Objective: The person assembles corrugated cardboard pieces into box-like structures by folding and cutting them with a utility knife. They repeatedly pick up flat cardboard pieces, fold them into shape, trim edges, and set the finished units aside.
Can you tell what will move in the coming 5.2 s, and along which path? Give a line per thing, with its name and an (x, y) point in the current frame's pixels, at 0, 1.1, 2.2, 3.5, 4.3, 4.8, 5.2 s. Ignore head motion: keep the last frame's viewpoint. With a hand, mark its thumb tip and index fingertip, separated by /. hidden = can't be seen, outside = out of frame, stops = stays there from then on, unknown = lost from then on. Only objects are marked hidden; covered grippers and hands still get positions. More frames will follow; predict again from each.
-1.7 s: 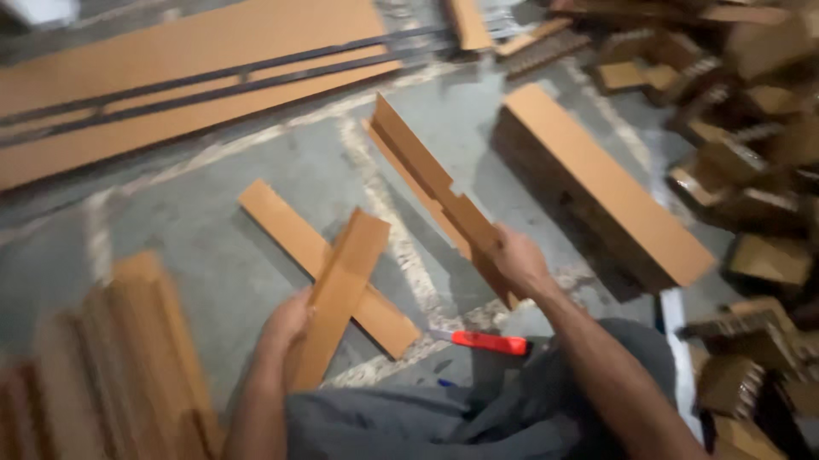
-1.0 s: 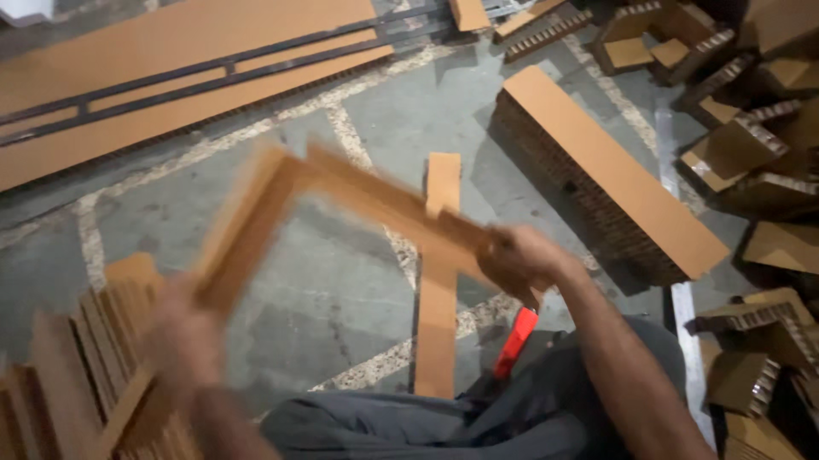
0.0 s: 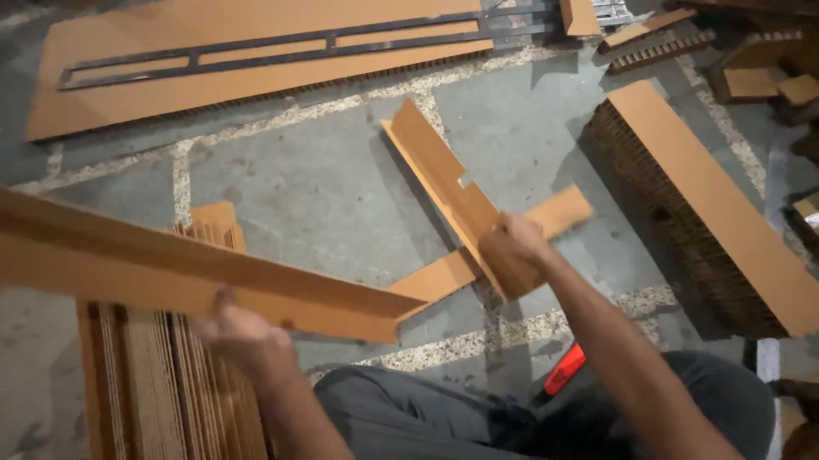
notched cardboard angle template: (458, 198) (428, 281) (465, 285) (477, 257) (474, 269) (466, 268) (468, 266)
folded cardboard angle strip: (218, 281) (425, 271) (465, 274) (477, 249) (472, 260) stops
left hand: (232, 283)/(200, 279) (410, 296)/(411, 277) (345, 273)/(324, 250) (344, 259)/(343, 261) (346, 264)/(345, 270) (348, 263)/(345, 271) (347, 261)/(334, 254)
right hand: (493, 236)/(498, 229) (511, 294)/(505, 283) (535, 271)/(521, 262) (585, 235)/(600, 226) (603, 232)/(598, 229) (591, 227)/(598, 225) (593, 228)/(600, 224)

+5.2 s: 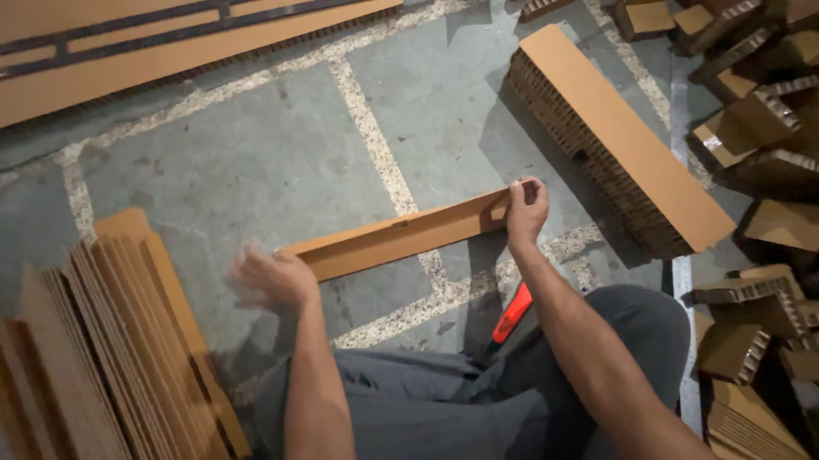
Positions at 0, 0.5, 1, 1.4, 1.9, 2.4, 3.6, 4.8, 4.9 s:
notched cardboard angle template: (403, 238) (402, 237) (400, 236) (401, 235) (400, 235) (401, 229) (407, 227) (396, 210) (396, 224)
folded cardboard angle strip: (403, 229) (402, 228) (400, 228) (400, 225) (399, 225) (400, 220) (406, 219) (396, 202) (395, 215)
red utility knife: (513, 313) (513, 313) (513, 313) (527, 299) (450, 271) (416, 251) (421, 247) (428, 258) (430, 256)
left hand: (271, 251)/(254, 245) (373, 237)/(347, 233) (375, 238)/(371, 229) (370, 232)/(368, 230) (376, 234)/(376, 229) (386, 224)/(386, 225) (390, 224)/(391, 226) (382, 212)/(385, 212) (376, 220)/(386, 203)
right hand: (518, 185)/(523, 181) (519, 183)/(524, 180) (484, 280)/(469, 267) (487, 321)/(487, 316) (449, 265)/(437, 247) (423, 267)/(427, 247) (424, 263)/(432, 250) (435, 282)/(445, 267) (433, 275)/(441, 256)

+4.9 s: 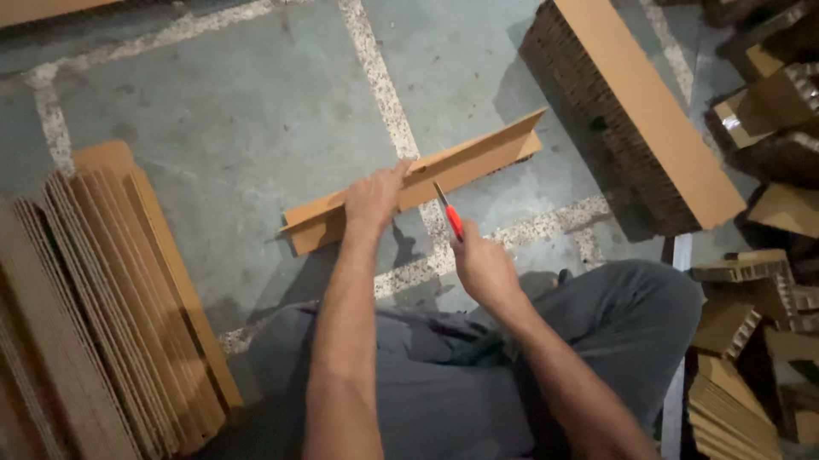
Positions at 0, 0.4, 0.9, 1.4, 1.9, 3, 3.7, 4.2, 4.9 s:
notched cardboard angle template: (415, 183) (426, 175) (429, 177) (424, 175) (420, 170) (412, 200) (412, 188) stops
folded cardboard angle strip: (415, 174) (426, 166) (428, 167) (423, 165) (421, 162) (413, 147) (462, 191) (461, 180) (342, 174)
red utility knife: (454, 221) (453, 193) (456, 195) (438, 172) (460, 250) (479, 264) stops
left hand: (394, 177)/(406, 160) (415, 174)/(416, 161) (417, 168)/(422, 166) (421, 170)/(425, 163) (414, 167)/(416, 161) (419, 217)/(403, 189) (427, 232)/(428, 209) (439, 221)/(433, 192) (347, 206)/(336, 189)
right hand: (453, 241)/(462, 222) (452, 213)/(462, 193) (453, 213)/(465, 204) (446, 188)/(451, 179) (468, 263)/(473, 255) (468, 155)/(465, 144) (475, 231)/(464, 220) (462, 229)/(458, 218) (479, 213)/(479, 210)

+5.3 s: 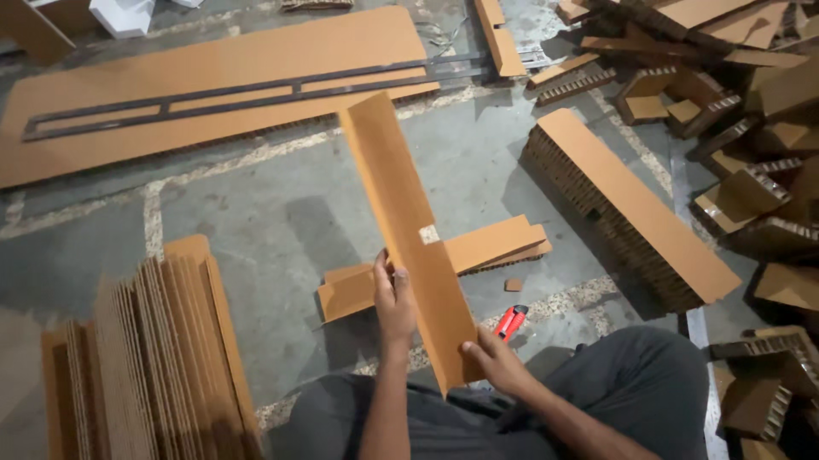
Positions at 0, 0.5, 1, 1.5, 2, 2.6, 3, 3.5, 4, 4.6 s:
folded cardboard angle strip: (412, 243) (552, 25) hidden hidden hidden hidden hidden hidden hidden hidden
folded cardboard angle strip: hidden hidden hidden hidden hidden hidden hidden (280, 309) (284, 318) (275, 217)
stack of folded cardboard strips: (147, 364) (147, 364) (147, 364) (147, 364) (147, 364) (170, 390) (183, 388) (175, 399) (193, 396) (153, 439)
left hand: (400, 269)/(387, 251) (387, 275)/(366, 254) (242, 400)/(188, 402) (261, 404)/(251, 400) outside (255, 363)/(199, 367) (234, 364)/(171, 379) (219, 415)/(153, 427) (239, 388)/(183, 400) (195, 426)/(147, 427)
right hand: (466, 344)/(461, 324) (615, 100)/(634, 87) (489, 284)/(482, 262) (478, 288)/(481, 265) (479, 289)/(480, 266) (482, 284)/(485, 267) (486, 285)/(485, 263) (370, 330)/(362, 307) (288, 350)/(304, 344) (314, 255)/(306, 256)

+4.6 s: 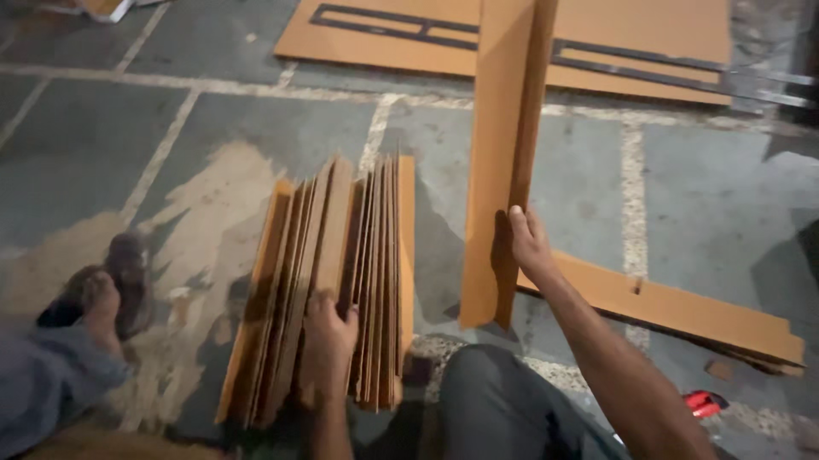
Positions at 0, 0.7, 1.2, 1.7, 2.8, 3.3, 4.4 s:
notched cardboard angle template: (640, 300) (640, 300) (640, 300) (651, 280) (651, 313) (660, 295) (646, 289)
folded cardboard angle strip: (505, 160) (495, 187) (657, 212) (716, 200) (673, 283) (667, 285) (655, 280)
folded cardboard angle strip: (496, 160) (477, 185) (389, 203) (403, 227) stops
stack of folded cardboard strips: (326, 291) (415, 228) stops
left hand: (358, 301)/(326, 280) (487, 242)/(463, 223) (370, 224)/(358, 217) (589, 247)/(589, 234) (586, 257)/(575, 254) (530, 254)/(529, 250) (528, 228)/(519, 228)
right hand: (517, 212)/(505, 209) (492, 251)/(493, 227) (632, 246)/(624, 236) (671, 290)/(675, 280) (749, 332)/(742, 323) (763, 306)/(758, 291) outside/(816, 334)

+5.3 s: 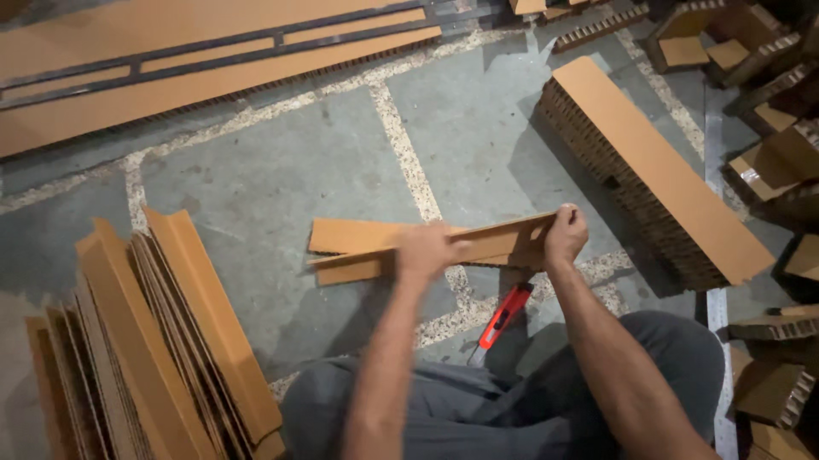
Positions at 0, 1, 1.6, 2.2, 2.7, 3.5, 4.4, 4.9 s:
red utility knife: (504, 316) (504, 316) (504, 316) (504, 316) (512, 332) (438, 271) (433, 258) (432, 263)
left hand: (469, 246)/(446, 239) (299, 261)/(300, 261) (348, 243)/(337, 231) (421, 249)/(415, 246) (418, 253)/(418, 247) (424, 249)/(423, 244) (420, 245)/(421, 246) (423, 260)/(421, 255)
right hand: (566, 206)/(562, 206) (557, 208)/(554, 211) (559, 201)/(557, 208) (539, 212)/(561, 205) (493, 341)/(488, 325) (452, 284)/(459, 267) (449, 274)/(457, 268) (447, 275)/(456, 272)

